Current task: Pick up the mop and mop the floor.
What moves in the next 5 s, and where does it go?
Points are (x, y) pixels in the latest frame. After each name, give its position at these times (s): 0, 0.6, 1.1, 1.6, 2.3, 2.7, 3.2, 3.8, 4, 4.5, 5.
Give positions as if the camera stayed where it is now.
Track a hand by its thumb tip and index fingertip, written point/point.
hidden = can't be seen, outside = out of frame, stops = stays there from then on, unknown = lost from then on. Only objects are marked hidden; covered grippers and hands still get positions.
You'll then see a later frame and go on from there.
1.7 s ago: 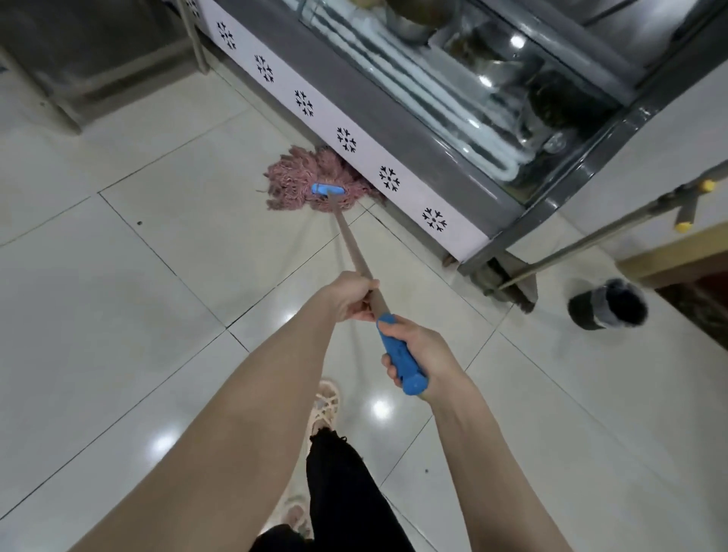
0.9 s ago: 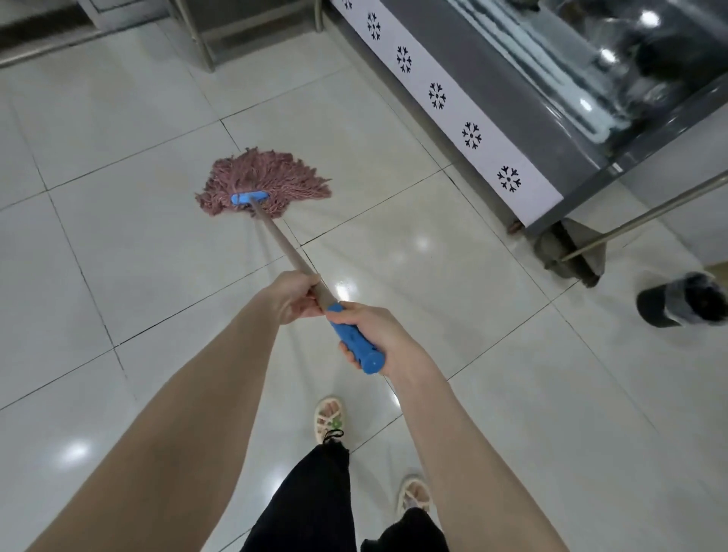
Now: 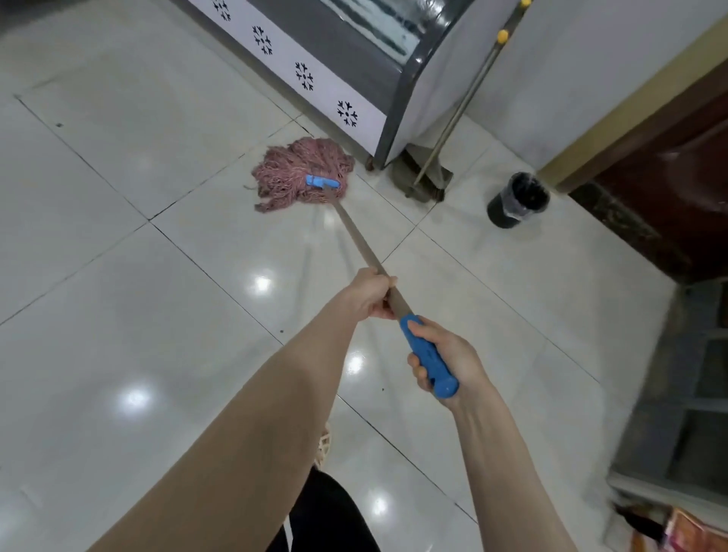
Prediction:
pink string mop with blue grip: (363, 247) (290, 337) (50, 490) outside outside (495, 547) (393, 368) (321, 160) (314, 114) (287, 51) (225, 69)
left hand: (394, 284)/(391, 285) (331, 361)/(334, 362) (143, 475)/(152, 476) outside outside (520, 548)/(518, 546) (415, 381)/(413, 379) (346, 191)/(348, 198) (337, 149)/(340, 156) (309, 90)/(312, 100) (245, 111)/(251, 122)
right hand: (404, 325)/(402, 320) (321, 442)/(322, 428) outside outside outside outside (445, 466)/(436, 444) (351, 208)/(350, 207) (340, 156)/(340, 157) (304, 83)/(307, 88) (215, 108)/(227, 113)

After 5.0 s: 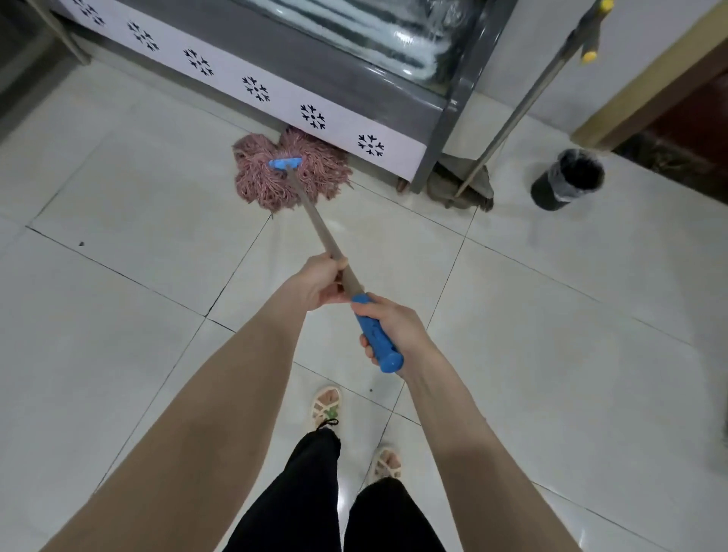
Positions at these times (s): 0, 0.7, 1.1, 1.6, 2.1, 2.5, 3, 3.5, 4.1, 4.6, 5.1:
pink string mop with blue grip: (324, 233) (466, 522) (452, 468) (411, 288) (452, 374) (552, 520) (415, 452) (268, 328) (251, 197) (218, 69) outside
left hand: (348, 261)/(352, 265) (498, 548)/(495, 545) (467, 487)/(467, 484) (416, 307)/(422, 316) (476, 406)/(473, 405) outside/(575, 539) (452, 466)/(453, 470) (322, 340)/(322, 342) (302, 214)/(304, 217) (258, 100)/(263, 104) (168, 2)/(177, 13)
right hand: (351, 306)/(352, 292) outside outside (422, 366)/(422, 349) (505, 497)/(494, 469) outside outside/(470, 550) (338, 405)/(338, 390) (315, 237)/(316, 239) (266, 87)/(267, 95) outside

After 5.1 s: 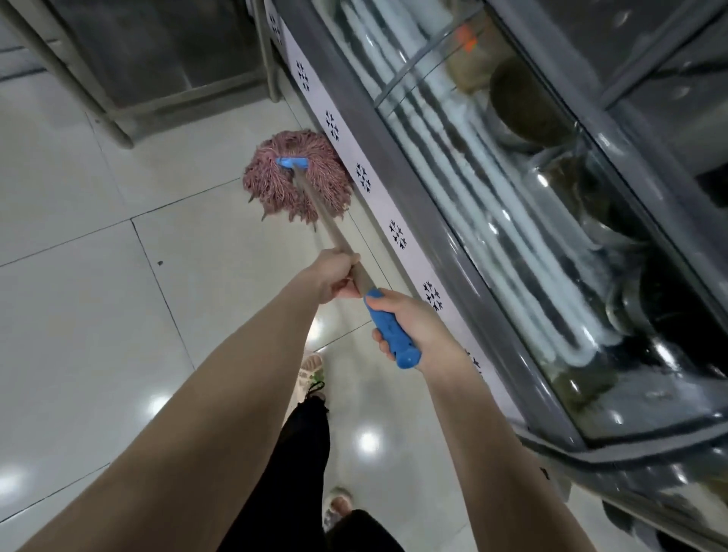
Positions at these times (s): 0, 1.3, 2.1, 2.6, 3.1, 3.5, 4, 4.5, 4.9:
pink string mop with blue grip: (334, 232) (274, 282) (223, 354) (247, 360) (422, 419) (469, 510) outside outside outside
left hand: (357, 258)/(360, 261) (304, 296)/(311, 300) (265, 370)/(263, 363) (288, 376)/(282, 371) (452, 443)/(436, 425) (482, 508)/(479, 504) outside outside outside
right hand: (365, 301)/(362, 296) (335, 344)/(330, 332) (295, 415)/(304, 440) (325, 436)/(333, 456) (510, 538)/outside outside outside outside outside

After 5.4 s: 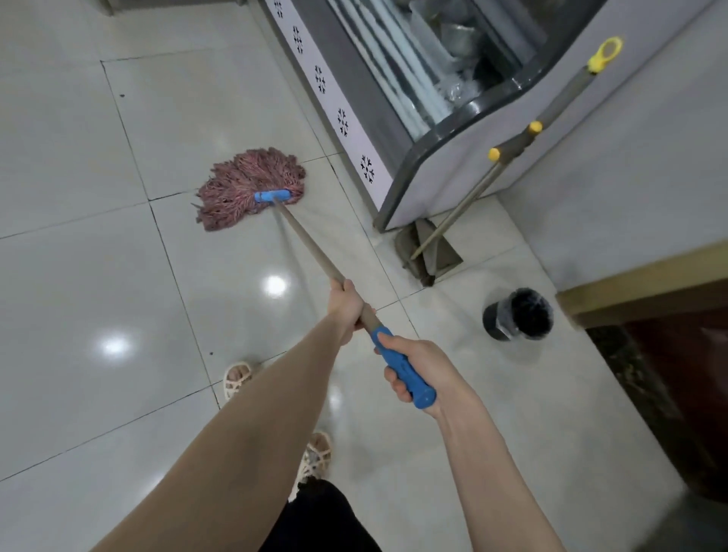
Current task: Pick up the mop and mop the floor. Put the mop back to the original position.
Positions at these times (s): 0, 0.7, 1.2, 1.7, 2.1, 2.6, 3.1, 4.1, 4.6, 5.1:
pink string mop with blue grip: (322, 259) (287, 366) outside outside outside outside outside (180, 209) (191, 17) (196, 1)
left hand: (349, 282)/(350, 283) (310, 371)/(315, 368) (176, 518)/(187, 508) outside outside outside (415, 547)/(439, 550) (159, 63)/(216, 127) outside outside
right hand: (374, 335)/(375, 353) (326, 469)/(336, 480) outside outside outside outside outside unknown

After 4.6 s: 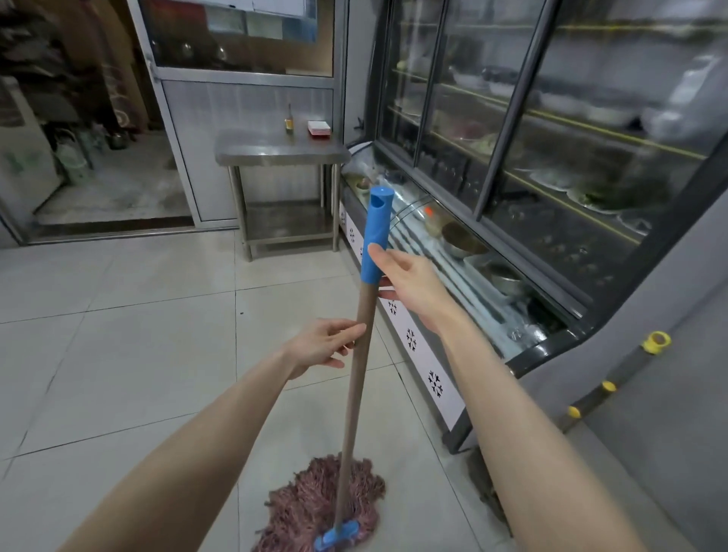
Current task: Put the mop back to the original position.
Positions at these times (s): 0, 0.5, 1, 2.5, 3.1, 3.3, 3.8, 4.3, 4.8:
pink string mop with blue grip: (358, 370) (347, 331) (350, 329) outside outside outside outside outside outside
left hand: (363, 324)/(366, 334) (358, 315)/(362, 319) (358, 336)/(362, 338) (719, 497)/(704, 519) outside outside outside outside outside
right hand: (368, 247)/(359, 258) (360, 260)/(353, 271) (354, 290)/(352, 299) outside unknown

